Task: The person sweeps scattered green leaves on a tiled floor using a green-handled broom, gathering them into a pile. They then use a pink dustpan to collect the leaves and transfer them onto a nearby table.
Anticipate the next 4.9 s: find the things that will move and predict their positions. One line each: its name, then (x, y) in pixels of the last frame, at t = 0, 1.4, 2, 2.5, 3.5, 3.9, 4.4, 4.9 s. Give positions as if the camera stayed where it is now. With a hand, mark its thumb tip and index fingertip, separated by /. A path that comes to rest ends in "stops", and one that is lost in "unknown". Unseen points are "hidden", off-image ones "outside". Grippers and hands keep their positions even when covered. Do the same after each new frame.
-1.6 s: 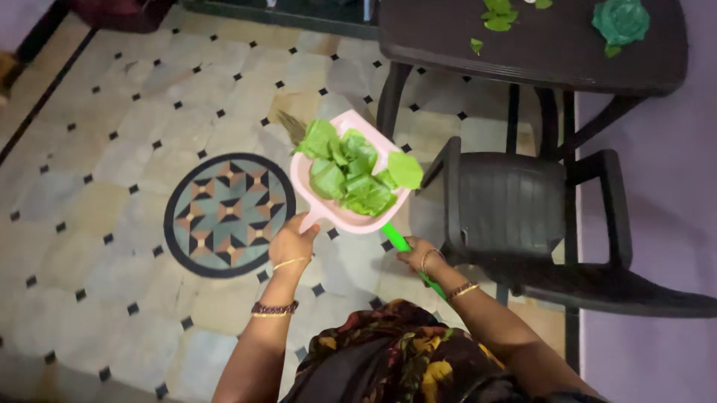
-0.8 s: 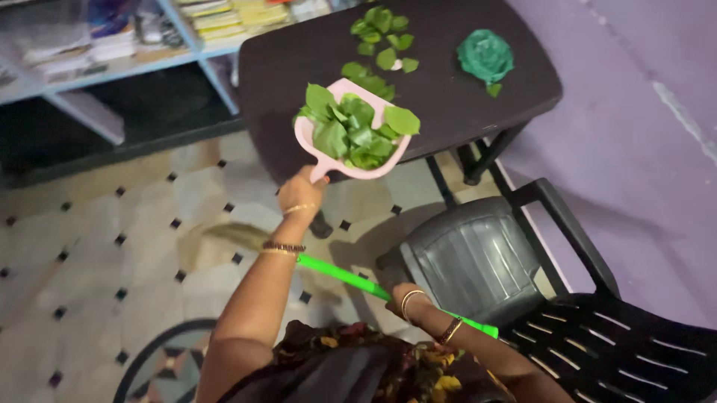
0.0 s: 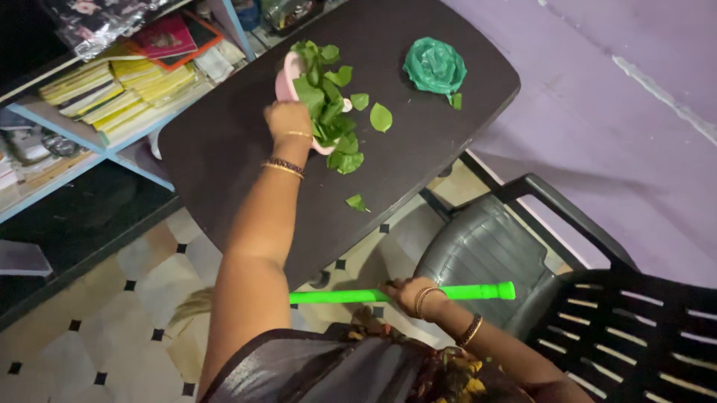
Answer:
pink dustpan: (300, 95) (348, 311) outside outside outside outside outside outside
green-handled broom: (319, 298) (388, 347) outside outside outside outside outside outside
bunch of green leaves: (326, 103) (329, 151) (329, 151) hidden hidden hidden hidden hidden
left hand: (298, 112)/(298, 116) (327, 380)/(313, 366) outside outside outside outside outside outside
right hand: (399, 300)/(382, 287) (463, 356)/(445, 338) outside outside outside outside outside outside

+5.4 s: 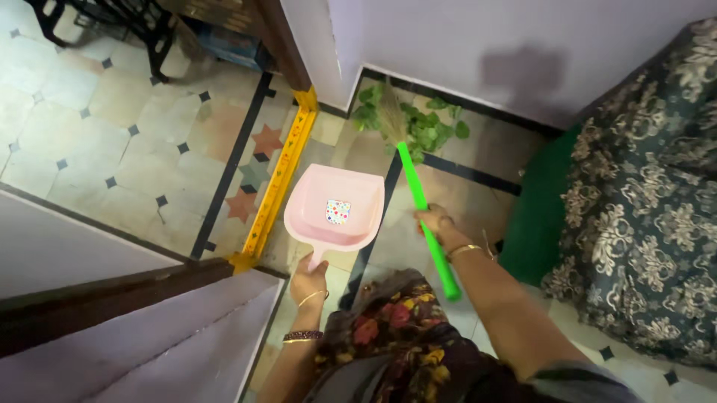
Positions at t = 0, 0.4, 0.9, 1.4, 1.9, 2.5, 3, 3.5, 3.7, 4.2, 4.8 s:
pink dustpan: (335, 209) (332, 208) (333, 186) (337, 181) (339, 186) (349, 172) (375, 171) (395, 160) (401, 153) (375, 148) (359, 172)
green-handled broom: (409, 168) (376, 153) (397, 163) (408, 166) (399, 132) (474, 141) (499, 153) (496, 170) (516, 168) (487, 185) (459, 158)
bunch of green leaves: (412, 121) (410, 112) (421, 108) (423, 110) (427, 110) (420, 110) (429, 109) (420, 108) (429, 106) (414, 104) (404, 112)
left hand: (326, 262)/(313, 253) (326, 255)/(314, 249) (327, 234)/(314, 227) (331, 229)/(318, 222) (332, 231)/(317, 222) (340, 218)/(326, 210) (359, 217)/(346, 206) (375, 206)/(364, 194) (380, 199)/(369, 187) (353, 192)/(342, 179) (335, 199)/(334, 188)
right hand: (413, 214)/(416, 215) (376, 183)/(380, 188) (407, 215)/(409, 213) (414, 208)/(417, 212) (396, 163)/(399, 168) (484, 192)/(488, 180) (512, 210)/(521, 199) (525, 228)/(530, 215) (528, 221)/(534, 216) (515, 248)/(520, 234) (474, 214)/(486, 204)

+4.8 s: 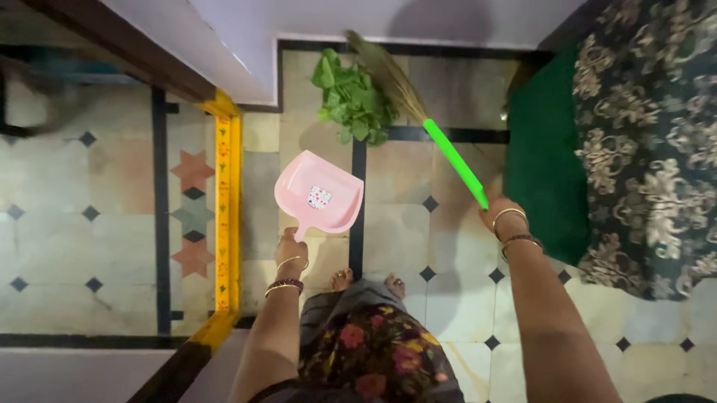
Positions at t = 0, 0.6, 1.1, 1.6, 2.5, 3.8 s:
pink dustpan: (319, 196) (333, 158) (337, 145) (337, 113) (347, 75) (694, 321)
green-handled broom: (441, 141) (434, 170) (436, 208) (495, 177) (492, 162) outside
bunch of green leaves: (353, 98) (348, 108) (335, 116) (344, 98) (350, 65) (706, 322)
left hand: (301, 242)/(295, 228) (320, 191)/(314, 177) (330, 176)/(323, 164) (323, 160)/(316, 145) (311, 166)/(304, 144) (566, 317)/(585, 294)
right hand: (482, 212)/(492, 192) (481, 240)/(482, 214) (503, 279)/(499, 252) (561, 289)/(569, 258) (544, 258)/(553, 227) outside

